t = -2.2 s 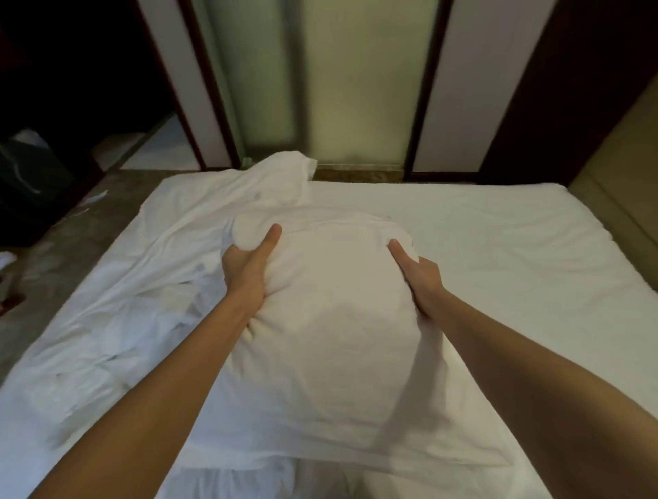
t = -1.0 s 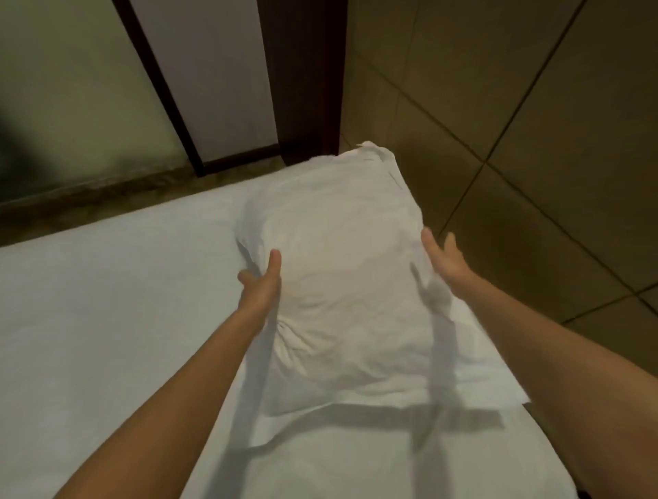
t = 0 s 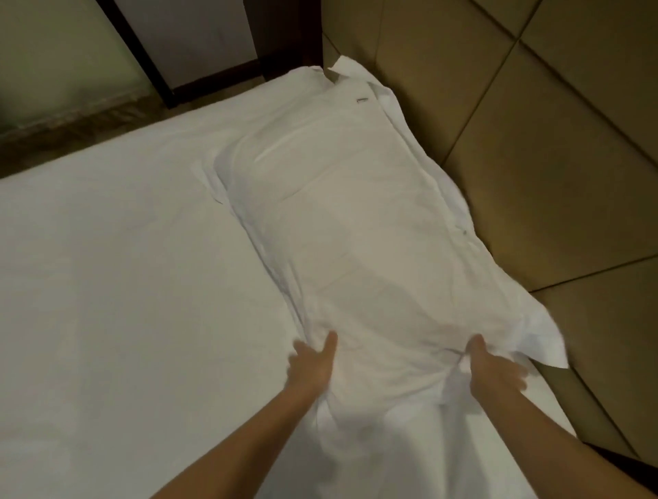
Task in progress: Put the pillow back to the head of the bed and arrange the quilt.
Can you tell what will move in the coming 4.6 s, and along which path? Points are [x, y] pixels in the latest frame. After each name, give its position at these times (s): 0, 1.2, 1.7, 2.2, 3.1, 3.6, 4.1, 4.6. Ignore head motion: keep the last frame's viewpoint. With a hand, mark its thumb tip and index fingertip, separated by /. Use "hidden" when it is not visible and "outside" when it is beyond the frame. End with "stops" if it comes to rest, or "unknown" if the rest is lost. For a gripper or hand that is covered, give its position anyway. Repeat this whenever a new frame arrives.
white pillow: [365, 242] [384, 235] [400, 224] stops
left hand: [332, 332]/[301, 341] [313, 358]/[318, 337] outside/[18, 446] outside outside outside unknown
right hand: [494, 322]/[516, 361] [316, 368]/[330, 354] [31, 496]/[51, 459] outside outside outside outside outside

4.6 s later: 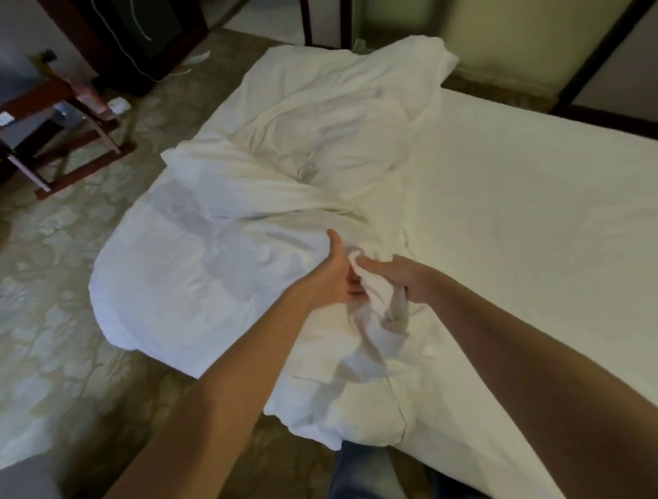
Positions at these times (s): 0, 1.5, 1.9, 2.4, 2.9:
white quilt: [288, 221] [623, 313] [610, 283] outside [628, 255]
left hand: [335, 224]/[380, 264] outside outside outside outside
right hand: [347, 255]/[368, 266] outside outside outside outside

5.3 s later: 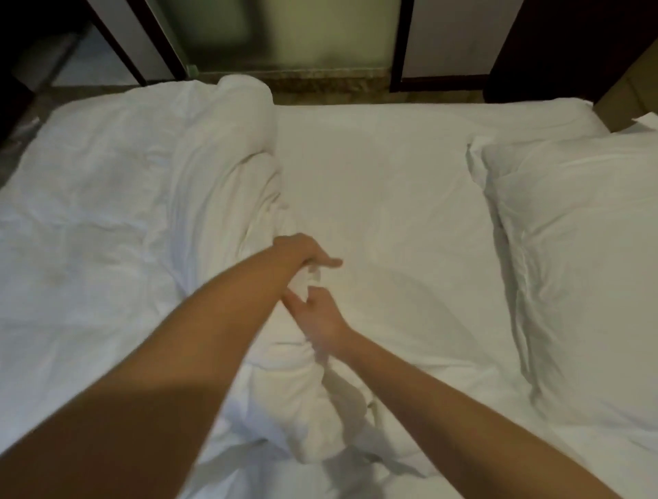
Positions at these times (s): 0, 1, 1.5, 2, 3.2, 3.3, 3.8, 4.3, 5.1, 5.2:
white quilt: [164, 262] [164, 240] [264, 223] [545, 83] [426, 269] [426, 269] [428, 307] [483, 372] [438, 386] [435, 380]
left hand: [342, 257]/[301, 239] [296, 170]/[305, 175] unknown

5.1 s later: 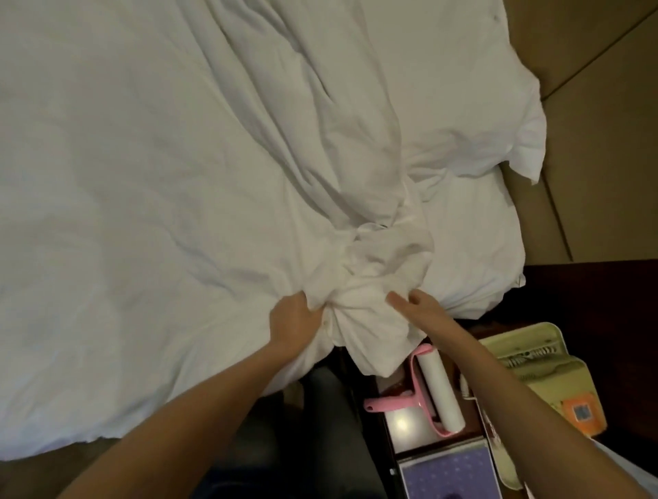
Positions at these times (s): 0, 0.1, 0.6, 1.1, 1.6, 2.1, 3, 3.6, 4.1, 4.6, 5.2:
white quilt: [180, 196] [184, 193] [225, 214] [196, 181] [184, 84] [213, 32] [242, 23] [227, 60] [225, 105] [220, 130] [181, 172]
left hand: [326, 296]/[313, 316] [329, 296]/[321, 312] [408, 337]/[398, 336] [349, 104]/[297, 101] outside/[288, 4] outside outside [382, 71]/[352, 106] [426, 170]/[368, 144] [388, 229]/[381, 208] [238, 231]/[231, 214]
right hand: [384, 287]/[390, 293] [418, 280]/[423, 300] [423, 251]/[437, 244] [361, 208]/[368, 213] [351, 81]/[392, 68] outside/[380, 2] outside [388, 118]/[388, 120] [392, 241]/[398, 238] [410, 188]/[416, 168] [268, 245]/[267, 213]

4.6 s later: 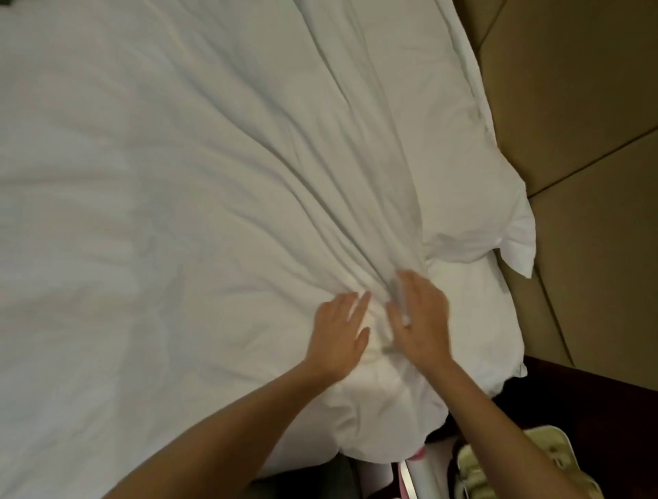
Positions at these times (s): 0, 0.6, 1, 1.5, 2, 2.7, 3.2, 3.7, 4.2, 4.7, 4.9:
white quilt: [200, 226] [159, 256] [144, 314] [150, 358] [197, 384] [213, 405] [214, 387] [124, 397] outside outside outside
left hand: [369, 328]/[364, 301] [214, 324]/[212, 301] [183, 432]/[194, 423] [135, 470]/[156, 490] [201, 458]/[222, 447] outside [215, 432]/[222, 439] [133, 444]/[136, 416] [1, 413]/[11, 386] outside outside
right hand: [389, 295]/[397, 270] [243, 341]/[246, 302] [217, 440]/[234, 415] [255, 444]/[295, 460] [290, 454]/[295, 446] outside [321, 409]/[339, 421] [159, 411]/[173, 379] [53, 377]/[88, 351] outside outside

